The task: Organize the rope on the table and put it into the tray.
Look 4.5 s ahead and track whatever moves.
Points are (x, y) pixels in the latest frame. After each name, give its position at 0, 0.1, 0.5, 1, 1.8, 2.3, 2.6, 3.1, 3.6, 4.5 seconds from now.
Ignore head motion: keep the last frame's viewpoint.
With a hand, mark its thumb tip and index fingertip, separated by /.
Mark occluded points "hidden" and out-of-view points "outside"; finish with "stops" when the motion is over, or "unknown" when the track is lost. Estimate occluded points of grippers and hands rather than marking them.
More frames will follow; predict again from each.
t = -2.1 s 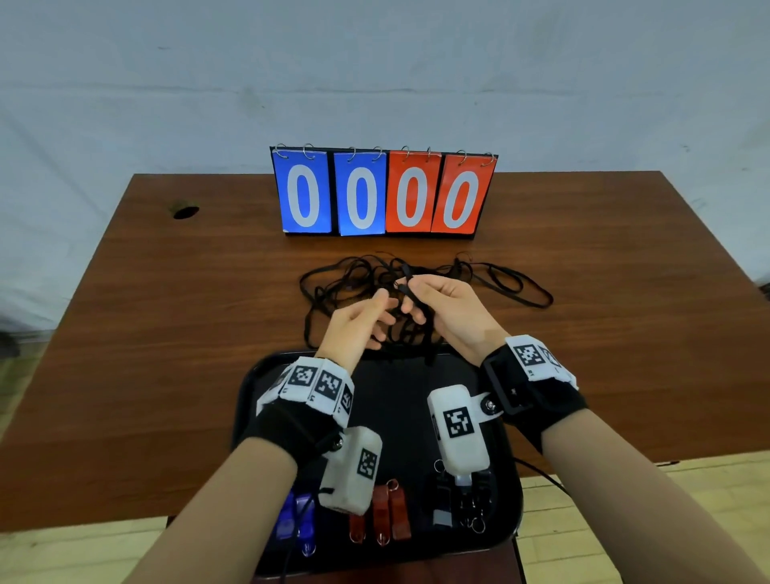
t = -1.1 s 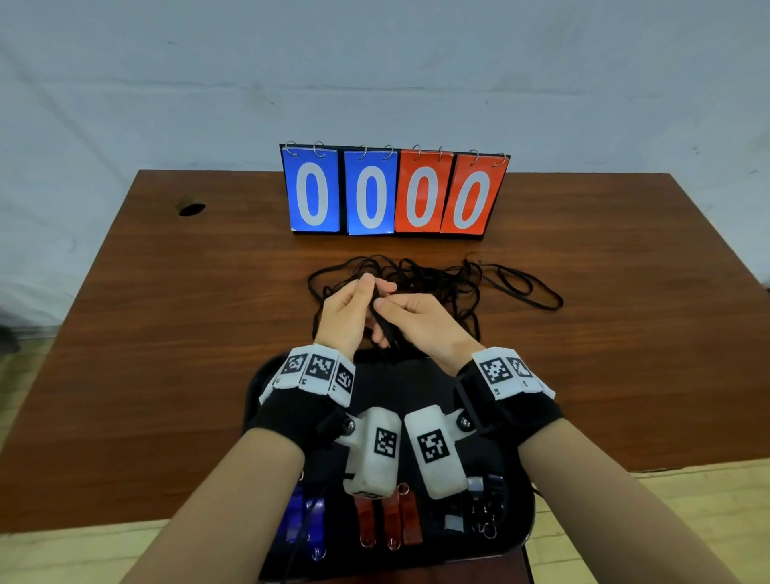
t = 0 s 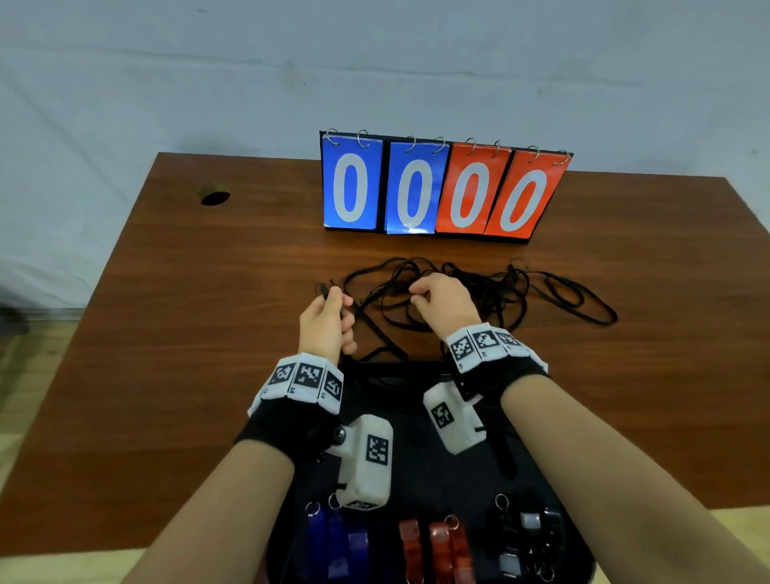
bundle of black cords: (445, 295) (454, 290) (450, 288) (444, 307) (478, 294) (473, 323) (477, 319) (483, 320) (483, 322) (473, 310)
left hand: (334, 286)/(350, 304) (336, 290)/(350, 307) (324, 287)/(337, 303) (408, 274)/(414, 288) (386, 257)/(407, 281) (430, 285)/(426, 305) (475, 319)/(465, 337) (435, 294)/(435, 316) (425, 294)/(424, 316) (423, 281)/(430, 302)
right hand: (416, 292)/(409, 287) (404, 284)/(398, 273) (401, 281)/(401, 277) (411, 267)/(416, 296) (416, 298)/(414, 320) (476, 312)/(468, 299) (476, 316)/(462, 283) (498, 277)/(495, 318) (510, 279)/(512, 299) (437, 303)/(426, 284)

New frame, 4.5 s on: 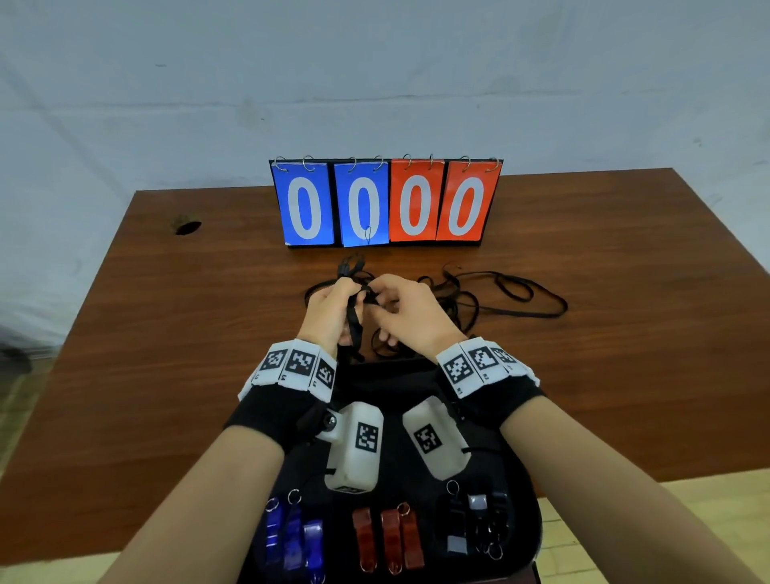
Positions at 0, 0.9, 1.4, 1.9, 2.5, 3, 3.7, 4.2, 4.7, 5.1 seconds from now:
bundle of black cords: (403, 307) (424, 313) (422, 318) (424, 315) (424, 309) (426, 314) (392, 307) (397, 306) (393, 302) (401, 300)
left hand: (355, 285)/(357, 302) (351, 295)/(341, 323) (362, 280)/(378, 305) (378, 281)/(393, 325) (381, 275)/(390, 307) (388, 291)/(391, 304) (363, 253)/(381, 275) (301, 259)/(308, 285) (409, 296)/(400, 306) (391, 277)/(390, 296)
right hand: (371, 304)/(362, 287) (535, 272)/(516, 262) (488, 288)/(467, 309) (451, 362)/(436, 354) (452, 278)/(463, 287) (477, 267)/(472, 282) (397, 304)/(387, 276) (474, 249)/(464, 270) (411, 295)/(396, 284) (411, 290)/(406, 275)

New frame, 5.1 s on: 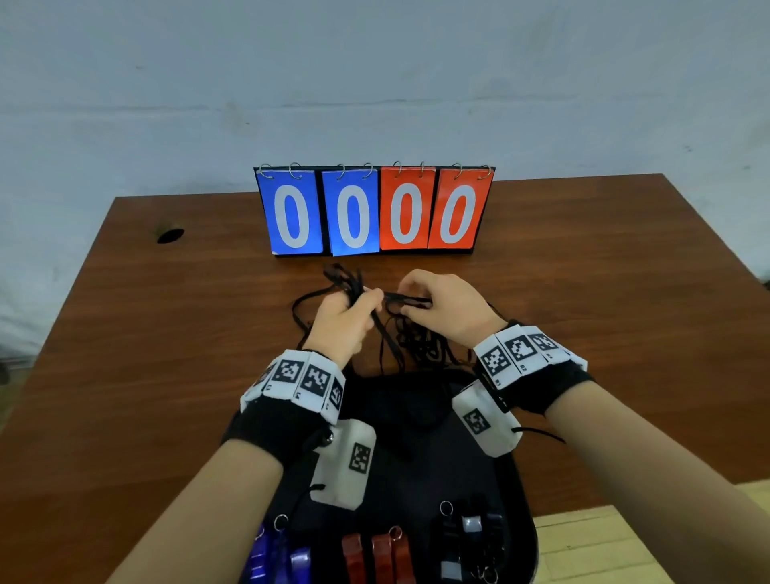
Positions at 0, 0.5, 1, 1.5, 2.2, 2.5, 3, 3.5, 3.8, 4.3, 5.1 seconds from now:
bundle of black cords: (391, 315) (394, 319) (405, 318) (407, 328) (389, 318) (395, 314) (389, 315) (366, 323) (367, 327) (382, 316) (384, 316)
left hand: (380, 292)/(379, 313) (350, 303)/(345, 319) (347, 304)/(340, 318) (384, 307)/(381, 326) (349, 307)/(345, 328) (350, 300)/(343, 322) (328, 300)/(323, 314) (353, 287)/(351, 307) (334, 294)/(328, 311) (287, 294)/(275, 308) (324, 301)/(314, 319)
right hand: (402, 304)/(396, 288) (422, 320)/(409, 289) (452, 282)/(441, 292) (448, 274)/(441, 279) (415, 302)/(409, 325) (436, 277)/(433, 305) (462, 310)/(441, 299) (372, 341)/(362, 315) (396, 298)/(383, 299) (547, 283)/(543, 266) (429, 280)/(416, 290)

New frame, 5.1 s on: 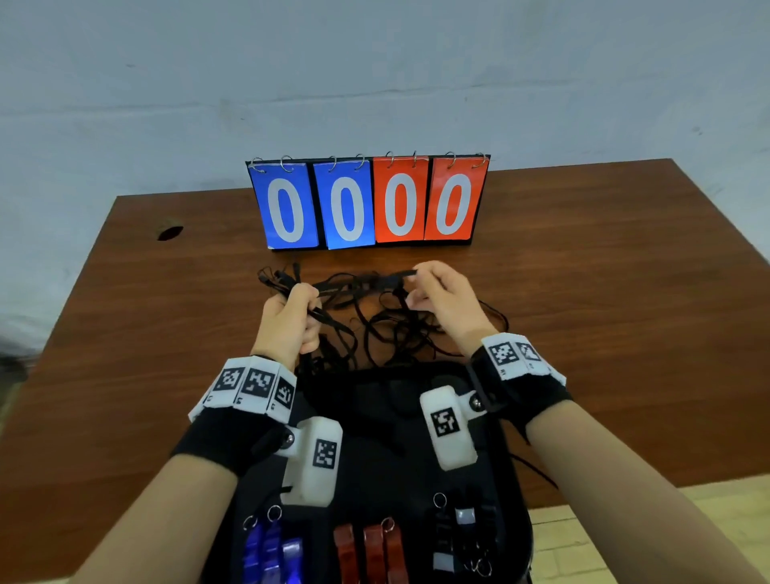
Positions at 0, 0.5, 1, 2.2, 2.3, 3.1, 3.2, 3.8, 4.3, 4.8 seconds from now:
bundle of black cords: (373, 307) (381, 316) (386, 315) (383, 318) (383, 315) (350, 311) (348, 309) (353, 321) (319, 324) (309, 319)
left hand: (312, 292)/(300, 310) (348, 303)/(370, 305) (360, 306)/(361, 329) (330, 306)/(344, 311) (318, 306)/(333, 312) (334, 294)/(333, 310) (336, 292)/(334, 318) (280, 260)/(300, 316) (248, 288)/(275, 307) (249, 295)/(267, 331)
right hand: (419, 270)/(406, 280) (432, 264)/(417, 262) (421, 265)/(420, 254) (426, 276)/(419, 276) (467, 262)/(460, 261) (351, 312)/(338, 314) (363, 293)/(357, 316) (388, 408)/(389, 430) (361, 368)/(345, 373) (349, 286)/(358, 280)

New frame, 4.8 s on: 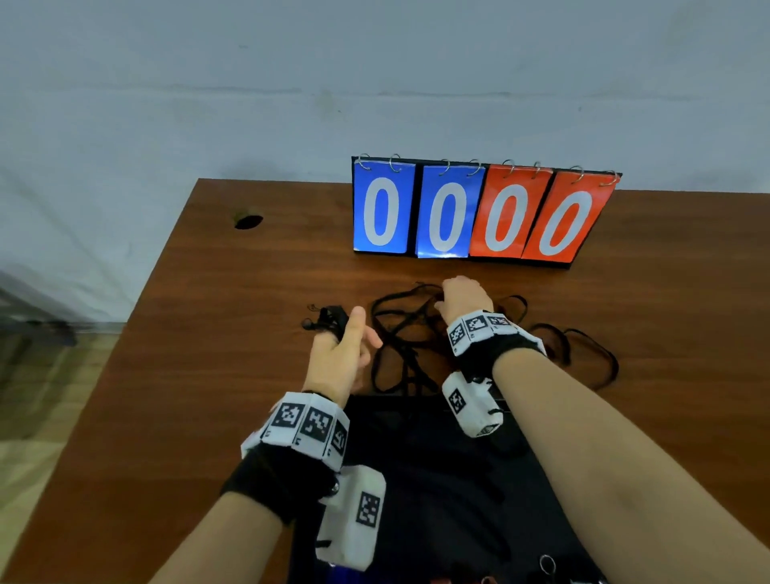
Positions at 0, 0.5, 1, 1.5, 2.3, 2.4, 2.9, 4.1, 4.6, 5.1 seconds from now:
bundle of black cords: (403, 335) (412, 336) (404, 335) (426, 350) (444, 339) (440, 336) (450, 332) (360, 336) (343, 341) (383, 339)
left hand: (356, 304)/(375, 347) (393, 305)/(406, 316) (360, 278)/(383, 311) (411, 297)/(406, 321) (449, 308)/(454, 351) (448, 308)/(453, 351) (483, 325)/(494, 336) (379, 319)/(398, 348) (366, 323)/(378, 349) (408, 337)/(421, 338)
right hand: (440, 301)/(447, 294) (441, 277)/(444, 280) (438, 338)/(424, 352) (504, 353)/(502, 358) (508, 330)/(520, 345) (509, 338)/(518, 348) (503, 321)/(492, 316) (464, 362)/(448, 354) (475, 348)/(467, 337) (432, 342)/(431, 311)

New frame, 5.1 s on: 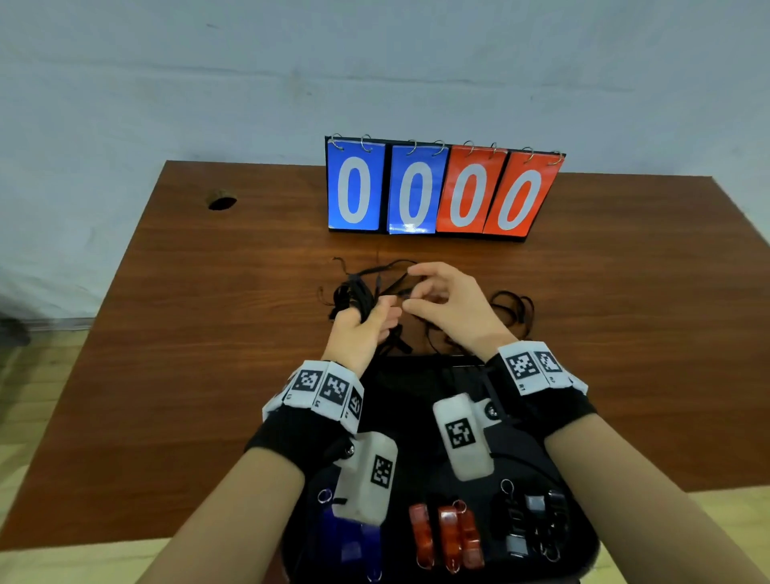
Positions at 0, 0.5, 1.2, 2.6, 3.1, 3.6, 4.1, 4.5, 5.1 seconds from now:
bundle of black cords: (361, 301) (350, 304) (312, 308) (411, 282) (437, 295) (419, 287) (352, 273) (312, 282) (302, 276)
left hand: (383, 298)/(395, 301) (374, 281)/(385, 315) (327, 269)/(339, 299) (445, 286)/(452, 288) (468, 299)/(472, 317) (447, 276)/(453, 313) (377, 242)/(390, 280) (333, 245)/(342, 279) (324, 247)/(327, 273)
right hand: (405, 301)/(403, 274) (391, 319)/(383, 311) (397, 415)/(391, 433) (474, 298)/(474, 299) (465, 287)/(463, 279) (459, 239)/(461, 230) (380, 285)/(373, 326) (390, 367)/(390, 385) (410, 298)/(402, 287)

